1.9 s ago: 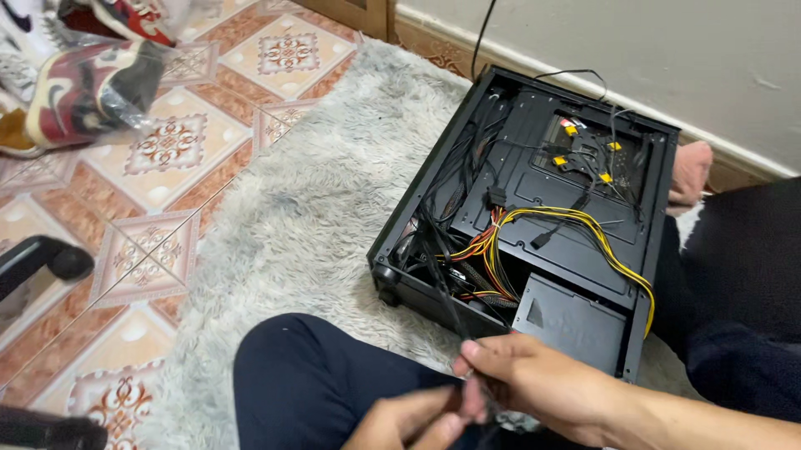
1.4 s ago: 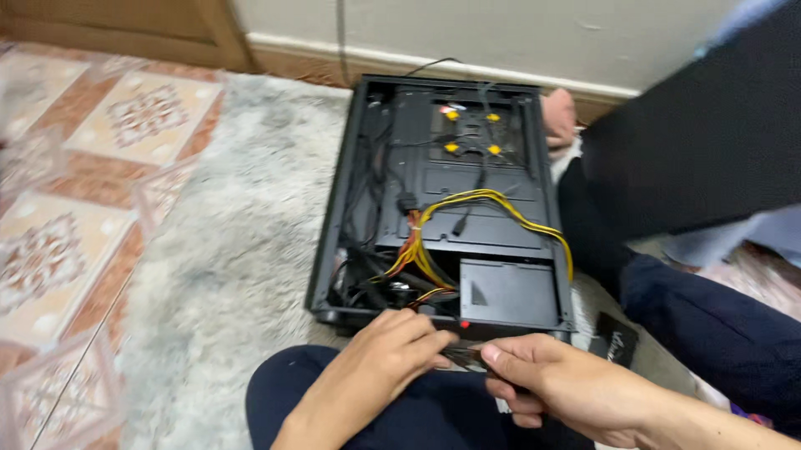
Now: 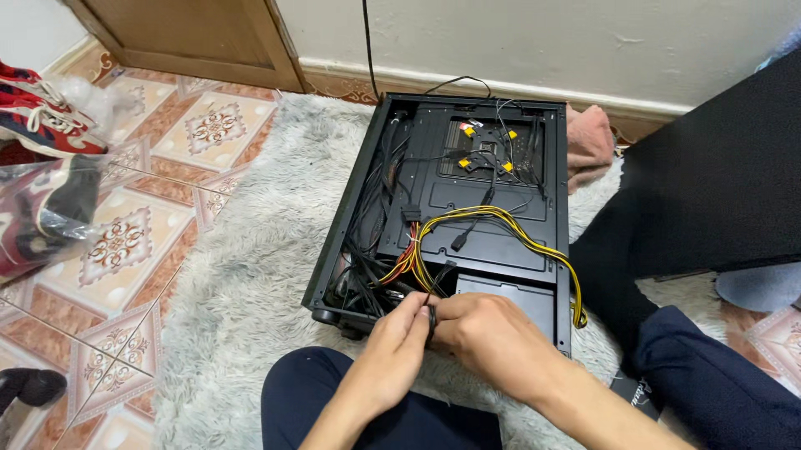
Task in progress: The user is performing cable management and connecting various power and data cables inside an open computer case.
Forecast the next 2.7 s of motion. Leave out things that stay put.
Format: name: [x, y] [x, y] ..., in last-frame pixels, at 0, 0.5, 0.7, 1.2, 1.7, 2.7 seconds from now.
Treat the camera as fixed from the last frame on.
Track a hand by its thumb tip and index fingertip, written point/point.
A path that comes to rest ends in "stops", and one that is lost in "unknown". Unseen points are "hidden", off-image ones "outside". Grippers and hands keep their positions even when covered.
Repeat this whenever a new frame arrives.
bundle of thin black cables: [429, 319] [439, 316] [447, 314] [449, 313] [481, 317] [483, 358]
left hand: [426, 310]/[441, 311] [430, 308]/[440, 309] [435, 314]/[444, 308] [432, 305]/[442, 307] [405, 304]/[416, 317] [425, 343]/[435, 343]
right hand: [449, 341]/[466, 348] [454, 327]/[460, 319] [458, 314]/[465, 295] [466, 318]/[465, 291] [558, 322]/[552, 284] [578, 336]/[570, 318]

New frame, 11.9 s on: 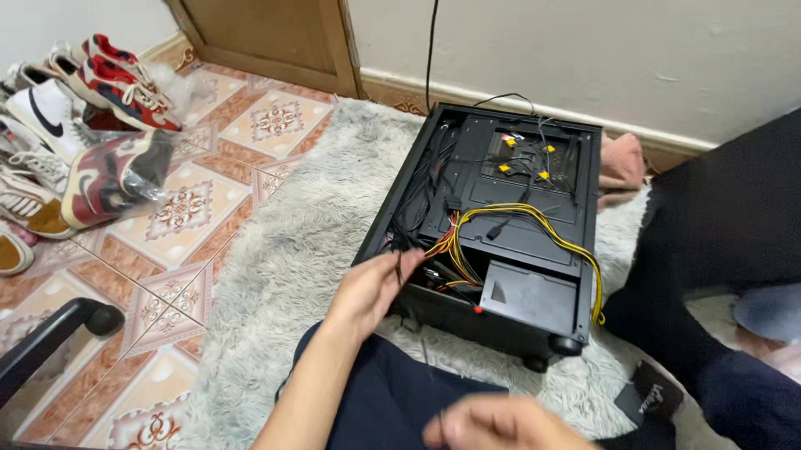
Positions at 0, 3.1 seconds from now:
bundle of thin black cables: [413, 306] [398, 265]
left hand: [396, 258]/[408, 255] [397, 276]/[348, 263]

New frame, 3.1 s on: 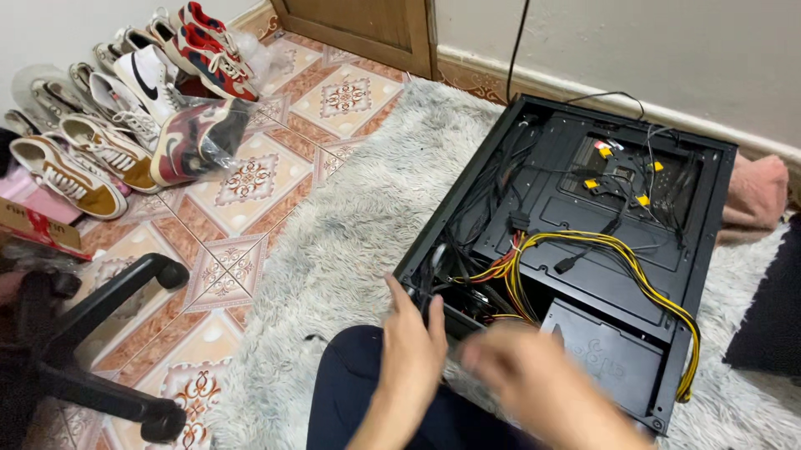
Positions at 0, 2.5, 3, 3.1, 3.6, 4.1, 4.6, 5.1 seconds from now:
bundle of thin black cables: [438, 285] [424, 352] [425, 329] [425, 325] [425, 304] [427, 250] [445, 239] [455, 256]
right hand: [474, 360]/[464, 365] [407, 436]/outside unknown

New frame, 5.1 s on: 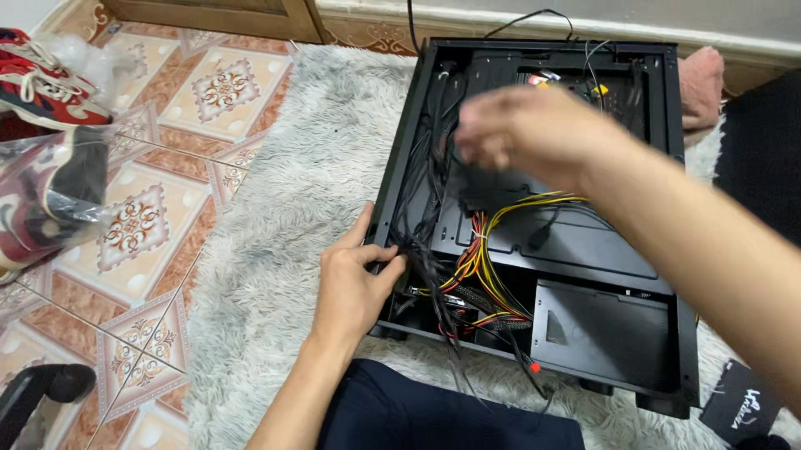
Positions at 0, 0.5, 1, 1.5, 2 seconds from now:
right hand: [464, 115]/[459, 124] [428, 227]/[430, 230] [444, 216]/[450, 214] [437, 187]/[438, 188] [431, 216]/[423, 202]

